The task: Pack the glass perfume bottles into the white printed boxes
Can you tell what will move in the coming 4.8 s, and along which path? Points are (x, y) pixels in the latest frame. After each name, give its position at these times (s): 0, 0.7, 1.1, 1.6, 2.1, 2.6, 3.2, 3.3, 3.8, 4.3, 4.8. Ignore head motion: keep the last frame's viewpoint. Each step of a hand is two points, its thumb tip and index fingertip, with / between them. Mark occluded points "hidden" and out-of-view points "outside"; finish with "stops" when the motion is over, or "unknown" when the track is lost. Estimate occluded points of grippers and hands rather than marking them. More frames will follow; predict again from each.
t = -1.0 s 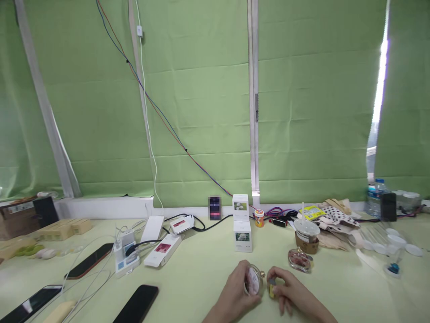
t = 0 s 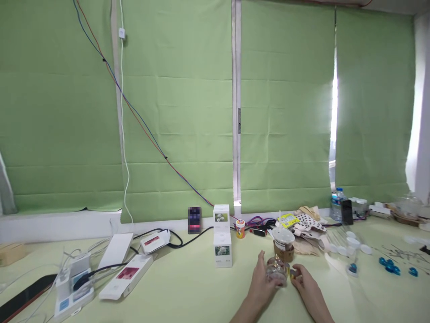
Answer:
white box with dark green flower print: (222, 250) (221, 252) (228, 261) (232, 287) (222, 317) (229, 291) (226, 287) (225, 285) (231, 278) (228, 285) (218, 283)
left hand: (276, 285)/(266, 253) (222, 258)/(215, 251) (230, 278)/(221, 263) (240, 315)/(234, 269) (225, 289)/(226, 288) (229, 318)/(226, 270) (228, 304)/(229, 270) (229, 303)/(228, 270) (231, 300)/(221, 259) (228, 296)/(229, 269) (226, 292)/(231, 270)
right hand: (294, 278)/(292, 269) (268, 268)/(263, 259) (234, 271)/(232, 252) (242, 277)/(233, 263) outside/(215, 306) (238, 278)/(230, 277) (237, 287)/(233, 265) (236, 289)/(231, 266) (242, 273)/(239, 273) (231, 288)/(231, 276) (231, 289)/(235, 289)

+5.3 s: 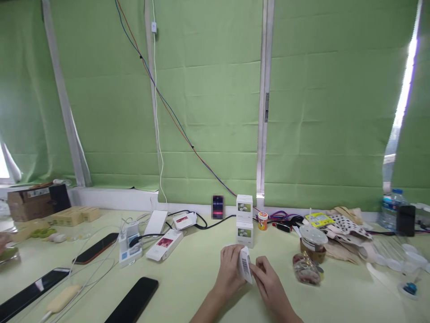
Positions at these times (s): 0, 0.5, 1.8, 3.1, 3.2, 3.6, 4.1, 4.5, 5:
white box with dark green flower print: (244, 264) (250, 269) (236, 263) (234, 270) (234, 276) (177, 220) stops
white cardboard insert: hidden hidden (269, 275) (269, 275) (269, 275) (259, 275) (261, 275) (263, 290) (259, 294)
left hand: (243, 272)/(247, 250) (256, 292)/(260, 255) (221, 243)/(236, 249) (227, 244)/(234, 255) unknown
right hand: (256, 271)/(245, 267) (259, 274)/(256, 260) (246, 279)/(243, 266) (252, 273)/(243, 262) (252, 274)/(243, 261) (276, 262)/(274, 269) (279, 267)/(274, 272) (277, 271)/(267, 269) (264, 293)/(254, 266)

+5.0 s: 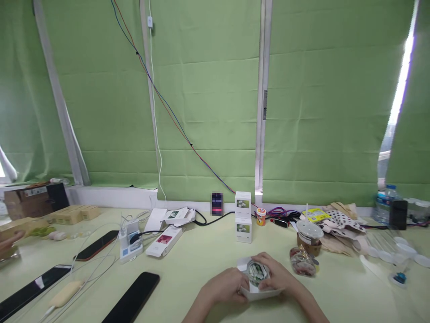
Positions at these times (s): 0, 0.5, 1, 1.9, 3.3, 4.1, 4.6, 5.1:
white cardboard insert: (257, 285) (224, 250) (204, 213) stops
green glass perfume bottle: (257, 272) (262, 271) (260, 274) (253, 272) (275, 285) (306, 275) stops
small perfume bottle cap: hidden (248, 268) (246, 274) (252, 261) (299, 286) (323, 277) stops
left hand: (245, 300)/(244, 308) (214, 249)/(206, 257) (236, 263)/(232, 252) (253, 278)/(254, 273) (278, 286)/(271, 277) (263, 252)/(261, 243) (223, 212)/(223, 202) (226, 212)/(225, 204)
right hand: (262, 285)/(252, 260) (263, 281)/(259, 263) (263, 286)/(258, 267) (255, 286)/(253, 269) (300, 281)/(294, 276) unknown

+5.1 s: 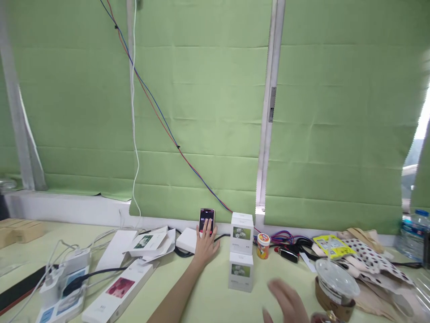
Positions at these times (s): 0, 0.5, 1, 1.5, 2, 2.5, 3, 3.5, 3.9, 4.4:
white cardboard insert: (187, 240) (186, 242) (174, 250) (180, 270) (155, 309) stops
white box with light green flower print: (242, 232) (242, 235) (235, 281) outside outside outside outside outside outside outside
left hand: (218, 238)/(218, 226) (201, 255)/(205, 246) (181, 260)/(180, 250) (194, 273)/(195, 270) (197, 295)/(205, 284) outside/(245, 319) outside/(236, 316) outside/(241, 317) outside (182, 299)/(200, 302)
right hand: (260, 286)/(264, 264) (243, 236)/(255, 223) (239, 289)/(245, 272) outside/(252, 302) outside/(251, 307) outside/(246, 313) outside/(254, 297) outside outside outside

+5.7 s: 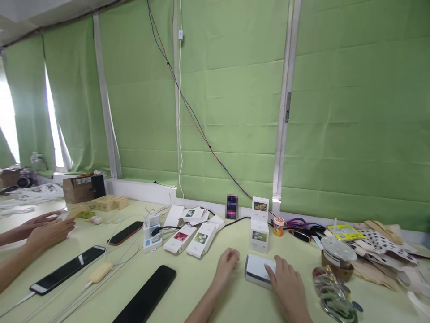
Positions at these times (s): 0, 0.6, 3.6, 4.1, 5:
white cardboard insert: (260, 270) (263, 277) (239, 276) (176, 224) (176, 224)
green glass perfume bottle: hidden (257, 267) hidden hidden (339, 311)
white box with light green flower print: (259, 238) (259, 238) (259, 238) (258, 229) (255, 279)
left hand: (237, 251)/(237, 255) (252, 275)/(254, 255) unknown
right hand: (268, 265)/(272, 261) (272, 266)/(273, 259) (262, 252)/(255, 255) (242, 228)/(239, 224) (269, 276)/(259, 275)

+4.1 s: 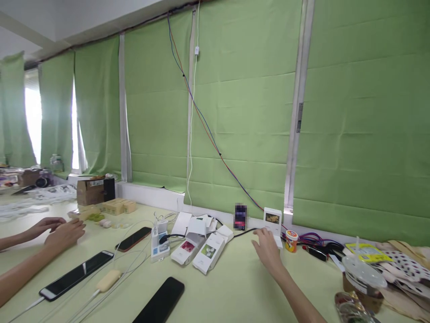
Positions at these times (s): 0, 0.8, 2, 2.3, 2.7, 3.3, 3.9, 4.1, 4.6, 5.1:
white box with light green flower print: (272, 242) (271, 300) (260, 297) (248, 291) (240, 267) (268, 292) (235, 252) (238, 256) (245, 269) (250, 270)
green glass perfume bottle: hidden hidden (275, 302) (270, 313) (275, 316) outside stops
white cardboard insert: hidden hidden hidden hidden hidden (290, 300) (292, 273) (276, 301) (211, 270) (211, 270)
right hand: (255, 240)/(252, 235) (287, 298)/(277, 295) (284, 308)/(280, 306) outside/(285, 317) (288, 322)/(287, 322) (289, 303)/(281, 300) (309, 283)/(304, 286) (292, 293)/(287, 302) (268, 275)/(267, 272) (263, 289)/(263, 275)

